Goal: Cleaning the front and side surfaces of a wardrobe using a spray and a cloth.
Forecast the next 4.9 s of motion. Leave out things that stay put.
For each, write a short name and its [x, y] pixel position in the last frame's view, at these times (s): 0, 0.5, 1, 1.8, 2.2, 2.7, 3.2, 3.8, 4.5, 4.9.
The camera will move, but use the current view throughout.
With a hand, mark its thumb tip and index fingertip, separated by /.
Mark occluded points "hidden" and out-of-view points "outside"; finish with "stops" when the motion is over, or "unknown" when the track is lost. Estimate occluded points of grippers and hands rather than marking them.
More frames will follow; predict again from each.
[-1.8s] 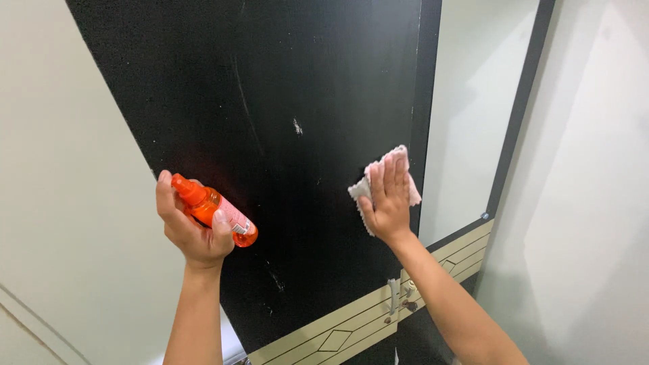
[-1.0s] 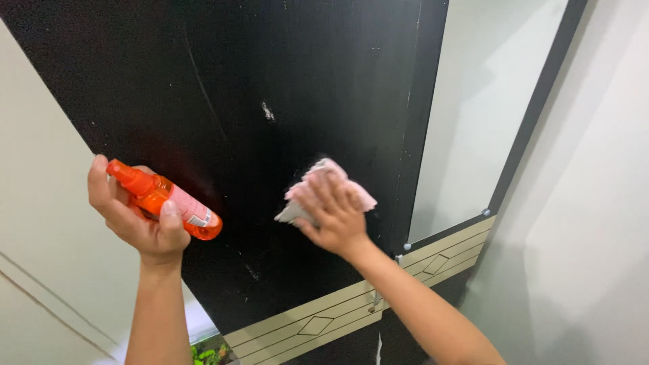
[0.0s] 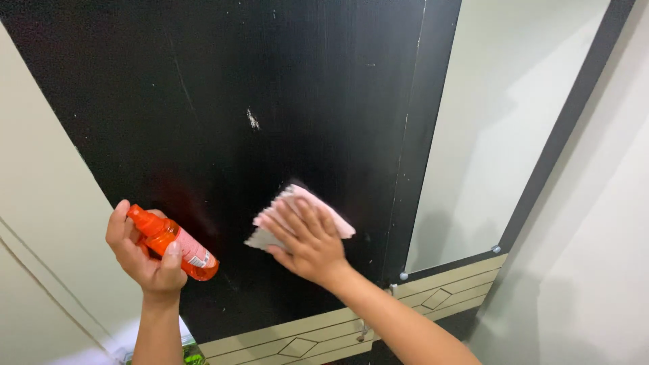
orange spray bottle: [174, 243] [176, 249] [166, 259] [137, 276] [112, 316] [160, 295] [157, 275] [117, 310] [151, 321] [192, 305]
pink and grey cloth: [300, 221] [352, 154] [237, 198] [306, 169] [192, 210] [251, 247] [345, 226] [289, 250] [251, 271] [328, 265]
left hand: [172, 245]/[127, 208] [175, 249]/[130, 207] [165, 255]/[135, 205] [127, 272]/[104, 211] [105, 308]/[75, 254] [161, 287]/[135, 234] [154, 268]/[124, 218] [113, 303]/[73, 254] [154, 310]/[124, 264] [193, 298]/[170, 249]
right hand: [267, 247]/[264, 214] [318, 157]/[339, 117] [197, 225]/[197, 186] [280, 165]/[299, 129] [152, 229]/[156, 187] [221, 263]/[214, 236] [317, 224]/[332, 196] [268, 248]/[290, 221] [229, 287]/[217, 265] [299, 278]/[300, 252]

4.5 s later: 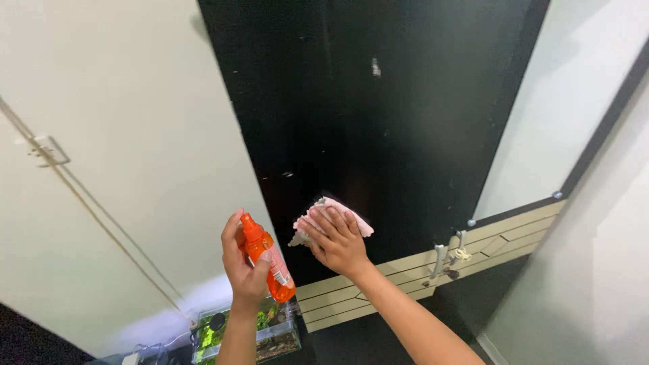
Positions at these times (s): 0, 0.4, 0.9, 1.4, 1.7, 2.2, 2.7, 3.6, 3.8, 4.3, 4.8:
orange spray bottle: [268, 259] [297, 247] [295, 233] [292, 229] [290, 207] [299, 196] [293, 198] [282, 187] [287, 184] [289, 187] [286, 181]
pink and grey cloth: [331, 224] [397, 219] [434, 167] [359, 189] [415, 183] [401, 111] [411, 171] [344, 155] [393, 165] [447, 32] [370, 138]
left hand: [269, 250]/[241, 213] [295, 242]/[275, 201] [294, 230]/[265, 192] [290, 225]/[256, 189] [288, 203]/[258, 166] [296, 194]/[270, 162] [293, 196]/[268, 162] [286, 184]/[255, 145] [288, 179]/[258, 142] [287, 184]/[259, 150] [284, 180]/[248, 141]
right hand: [311, 238]/[302, 218] [369, 231]/[371, 207] [406, 171]/[427, 142] [332, 209]/[331, 181] [386, 200]/[388, 173] [364, 118]/[388, 77] [378, 183]/[386, 154] [317, 178]/[314, 149] [363, 182]/[363, 153] [410, 37]/outside [338, 169]/[334, 132]

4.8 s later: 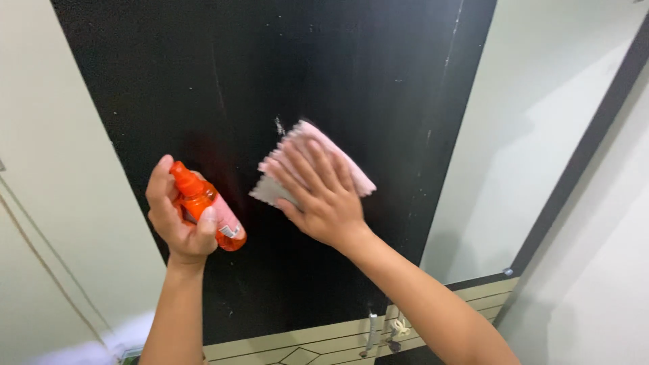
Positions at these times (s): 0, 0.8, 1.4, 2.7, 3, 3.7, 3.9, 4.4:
orange spray bottle: [209, 208] [223, 217] [175, 292] outside outside outside outside outside
pink and grey cloth: [312, 170] [315, 117] [310, 270] outside outside outside outside outside
left hand: [206, 206]/[167, 159] [222, 213]/[188, 169] [181, 284]/[160, 223] outside outside outside outside outside
right hand: [276, 200]/[273, 161] [268, 123]/[293, 75] [286, 274]/[294, 251] outside/[281, 351] outside outside outside outside

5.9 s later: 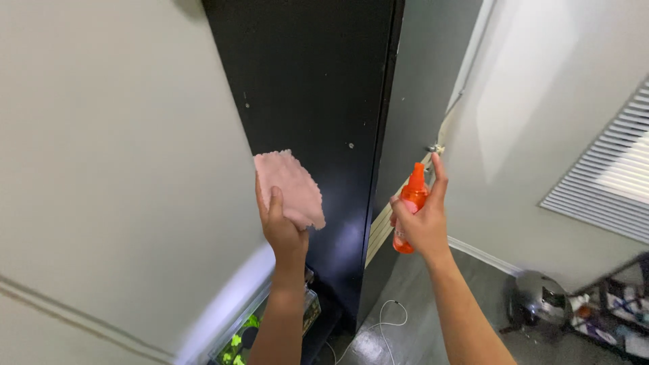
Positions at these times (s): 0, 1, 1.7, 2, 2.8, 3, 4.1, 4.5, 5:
orange spray bottle: [411, 209] [401, 88] [405, 90] [408, 94] [414, 89] [418, 90] [428, 91] [431, 94] [425, 93]
pink and grey cloth: [289, 189] outside outside outside [349, 26] [275, 39] outside [318, 86] outside
left hand: [276, 188]/[264, 163] outside outside outside [391, 51]/[400, 3] [314, 48]/[307, 6] outside [351, 107]/[347, 68] outside
right hand: [396, 200]/[435, 155] [386, 79]/[418, 35] [392, 80]/[431, 34] [396, 86]/[448, 33] [401, 82]/[454, 26] [409, 79]/[452, 31] [425, 84]/[487, 42] [425, 88]/[460, 48] [419, 86]/[473, 49]

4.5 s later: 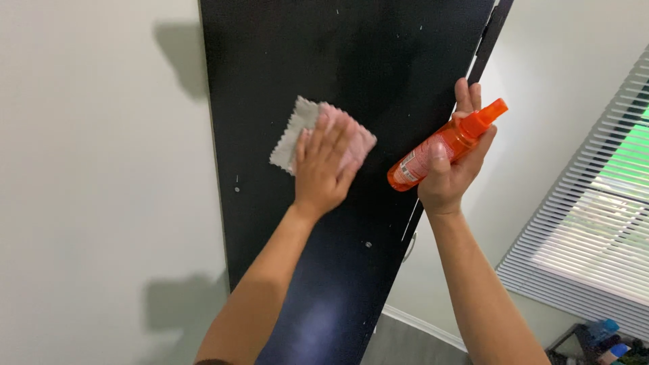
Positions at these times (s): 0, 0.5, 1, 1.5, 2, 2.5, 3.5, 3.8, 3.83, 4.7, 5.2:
orange spray bottle: [444, 147] [439, 145] [439, 148] [435, 148] [440, 146] [451, 154] [459, 147] [454, 145] [453, 144] [459, 148] [456, 149]
pink and grey cloth: [322, 140] [382, 40] [262, 58] [349, 135] [335, 37] [381, 106] [345, 130] [334, 80] [335, 70] [371, 99] [372, 66]
left hand: [354, 160]/[352, 124] [428, 64]/[438, 19] [294, 55]/[279, 17] [388, 160]/[396, 128] [378, 47]/outside [423, 138]/[436, 99] [379, 153]/[381, 118] [373, 80]/[360, 40] [376, 71]/[362, 30] [409, 125]/[419, 87] [411, 74]/[407, 34]
right hand: [437, 141]/[469, 108] [432, 140]/[480, 110] [431, 144]/[466, 108] [431, 143]/[447, 116] [435, 141]/[481, 102] [449, 150]/[463, 123] [459, 142]/[471, 116] [454, 139]/[469, 113] [453, 139]/[469, 113] [457, 140]/[473, 116] [451, 145]/[469, 119]

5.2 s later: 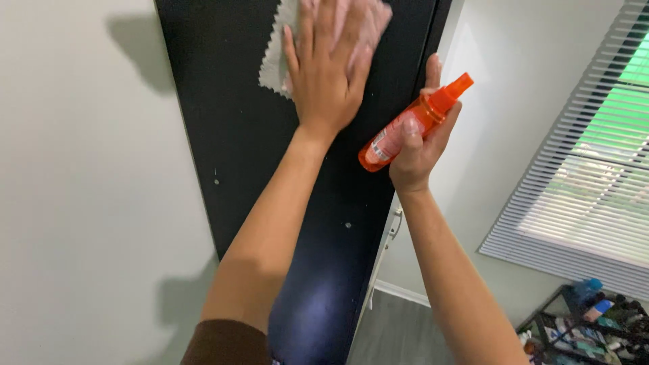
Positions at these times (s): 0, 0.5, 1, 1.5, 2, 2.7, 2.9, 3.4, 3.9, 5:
orange spray bottle: [413, 125] [410, 123] [420, 123] [422, 123] [429, 126] [427, 129] [428, 128] [426, 124] [426, 126] [433, 119]
pink and grey cloth: [323, 43] [314, 138] outside [353, 18] [354, 92] [286, 51] [240, 54] [207, 82] [345, 64] [214, 143]
left hand: [364, 49]/[356, 6] [358, 161]/[361, 129] outside [392, 30]/outside [395, 117]/[407, 78] [327, 63]/[317, 13] [274, 56]/[259, 10] [232, 69]/[207, 38] [385, 88]/[394, 46] [233, 128]/[210, 103]
right hand: [407, 121]/[423, 93] [407, 118]/[435, 76] [415, 118]/[433, 88] [422, 114]/[436, 88] [429, 120]/[442, 87] [424, 120]/[438, 92] [426, 121]/[437, 94] [422, 113]/[434, 86] [424, 118]/[437, 88] [431, 108]/[445, 74]

